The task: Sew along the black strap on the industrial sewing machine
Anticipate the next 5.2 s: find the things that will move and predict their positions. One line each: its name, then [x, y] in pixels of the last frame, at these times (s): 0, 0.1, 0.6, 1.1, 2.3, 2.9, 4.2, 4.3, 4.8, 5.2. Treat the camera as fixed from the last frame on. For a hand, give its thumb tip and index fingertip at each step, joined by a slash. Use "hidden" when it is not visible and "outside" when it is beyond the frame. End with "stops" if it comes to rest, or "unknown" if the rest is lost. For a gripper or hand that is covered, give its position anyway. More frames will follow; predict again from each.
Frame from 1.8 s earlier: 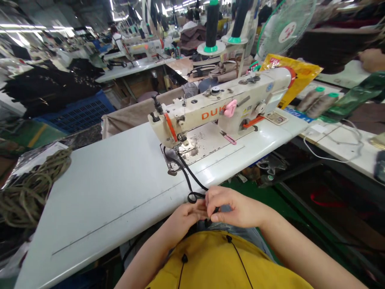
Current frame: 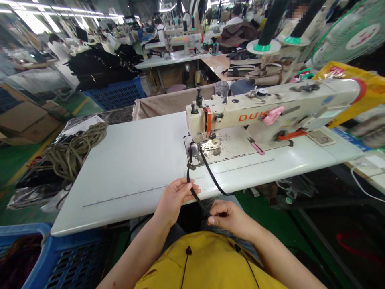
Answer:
long black strap: [197, 198] [196, 196] [198, 194] [199, 195] [203, 197] [208, 200] stops
left hand: [195, 183]/[193, 182] [192, 179]/[190, 181] [193, 177]/[187, 180] [193, 177]/[185, 180] [197, 183]/[196, 181] [214, 199]/[210, 205] [215, 199]/[209, 207] [216, 199]/[210, 208] [213, 195]/[208, 201] [210, 193]/[205, 197]
right hand: [206, 220]/[211, 224] [209, 219]/[214, 223] [211, 218]/[219, 221] [215, 220]/[222, 221] [216, 220]/[218, 219] [218, 219]/[218, 215] [218, 207]/[218, 209] [220, 206]/[220, 212] [221, 202]/[223, 208] [223, 201]/[224, 206]

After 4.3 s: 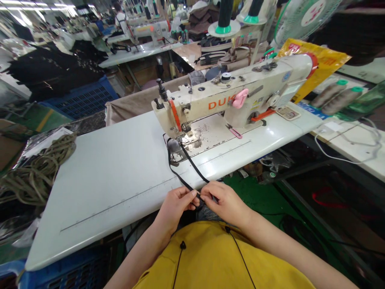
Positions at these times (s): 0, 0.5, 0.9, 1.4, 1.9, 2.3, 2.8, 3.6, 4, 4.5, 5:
long black strap: [193, 191] [193, 191] [194, 191] [193, 192] [193, 191] [193, 191] [192, 192] [189, 188] [189, 188] [189, 189] [184, 191]
left hand: [199, 190]/[196, 199] [195, 186]/[193, 193] [192, 185]/[190, 190] [194, 188]/[193, 192] [194, 187]/[193, 189] [195, 186]/[193, 190] [194, 187]/[188, 194] [190, 188]/[188, 194] [187, 185]/[185, 194] [186, 183]/[186, 186] [172, 178]/[175, 184]
right hand: [204, 195]/[205, 200] [205, 191]/[209, 196] [206, 190]/[209, 194] [204, 189]/[204, 195] [202, 192]/[199, 195] [199, 194]/[199, 195] [202, 197]/[203, 199] [199, 196]/[201, 198] [205, 186]/[206, 189] [189, 205]/[196, 212] [198, 196]/[196, 200]

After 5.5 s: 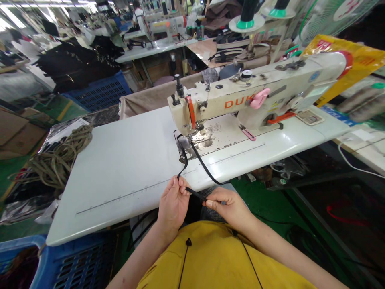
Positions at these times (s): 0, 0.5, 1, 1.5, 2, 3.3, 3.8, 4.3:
long black strap: [194, 193] [196, 187] [195, 190] [194, 190] [192, 187] stops
pink thread snips: [247, 133] [247, 133] [247, 133] [247, 135] [231, 158] [204, 189] stops
left hand: [179, 176]/[180, 185] [184, 178]/[183, 178] [197, 184]/[197, 184] [191, 180]/[197, 182] [186, 177]/[194, 179] stops
right hand: [205, 201]/[205, 205] [208, 198]/[207, 197] [207, 195]/[205, 203] [243, 137]/[247, 128] [234, 161]/[231, 159] [207, 190]/[209, 195] stops

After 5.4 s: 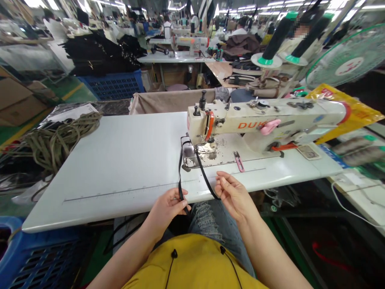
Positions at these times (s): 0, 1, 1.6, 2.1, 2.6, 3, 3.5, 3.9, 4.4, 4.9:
long black strap: [182, 197] [182, 193] [181, 192] [182, 191] [203, 175] [208, 182] [211, 190] [206, 184] [208, 184] [205, 180]
pink thread snips: [239, 162] [239, 162] [239, 162] [250, 157] [255, 160] stops
left hand: [191, 200]/[186, 195] [191, 199]/[187, 195] [190, 198]/[187, 194] [184, 184]/[184, 181] [192, 200]/[194, 200] [223, 219]/[223, 203] [241, 257]/[259, 268] [239, 264]/[247, 268] [228, 224]/[232, 232] [202, 204]/[207, 208]
right hand: [220, 178]/[219, 173] [216, 141]/[210, 148] [217, 143]/[211, 151] [242, 163]/[238, 157] [225, 171]/[220, 172] [225, 180]/[222, 172] [199, 173]/[195, 165] stops

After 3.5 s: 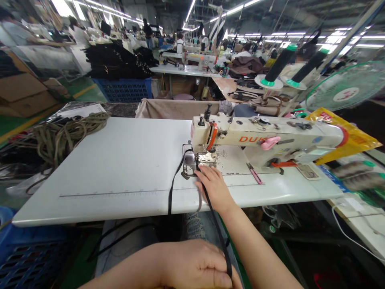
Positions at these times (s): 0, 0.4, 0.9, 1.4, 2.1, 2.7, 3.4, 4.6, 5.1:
long black strap: [209, 201] [204, 194] [206, 194] [203, 190] [175, 164] [181, 166] [183, 165] [189, 175] [190, 174]
left hand: [235, 276]/outside [232, 283]/outside [223, 239]/[227, 248] [199, 214]/[203, 219] [149, 225]/[166, 207] [170, 228]/[179, 217] [138, 242]/[158, 224] unknown

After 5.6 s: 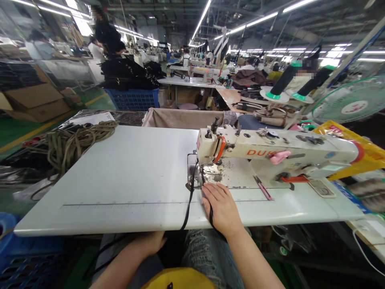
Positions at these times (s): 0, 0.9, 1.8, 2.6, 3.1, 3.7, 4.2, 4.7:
long black strap: [194, 188] [196, 189] [205, 198] [209, 211] [209, 207] [214, 212] [214, 210] [207, 200]
left hand: [170, 242]/[171, 223] [165, 243]/[163, 247] [174, 252]/[176, 254] [179, 244]/[178, 252] [178, 241]/[180, 243] [177, 245]/[176, 251] [177, 246]/[176, 253] [175, 252]/[178, 228]
right hand: [204, 196]/[200, 188] [204, 196]/[200, 188] [206, 217]/[197, 212] [193, 238]/[196, 250] [197, 229]/[196, 234] [216, 172]/[224, 173] [216, 171]/[222, 179] [232, 226]/[212, 205]

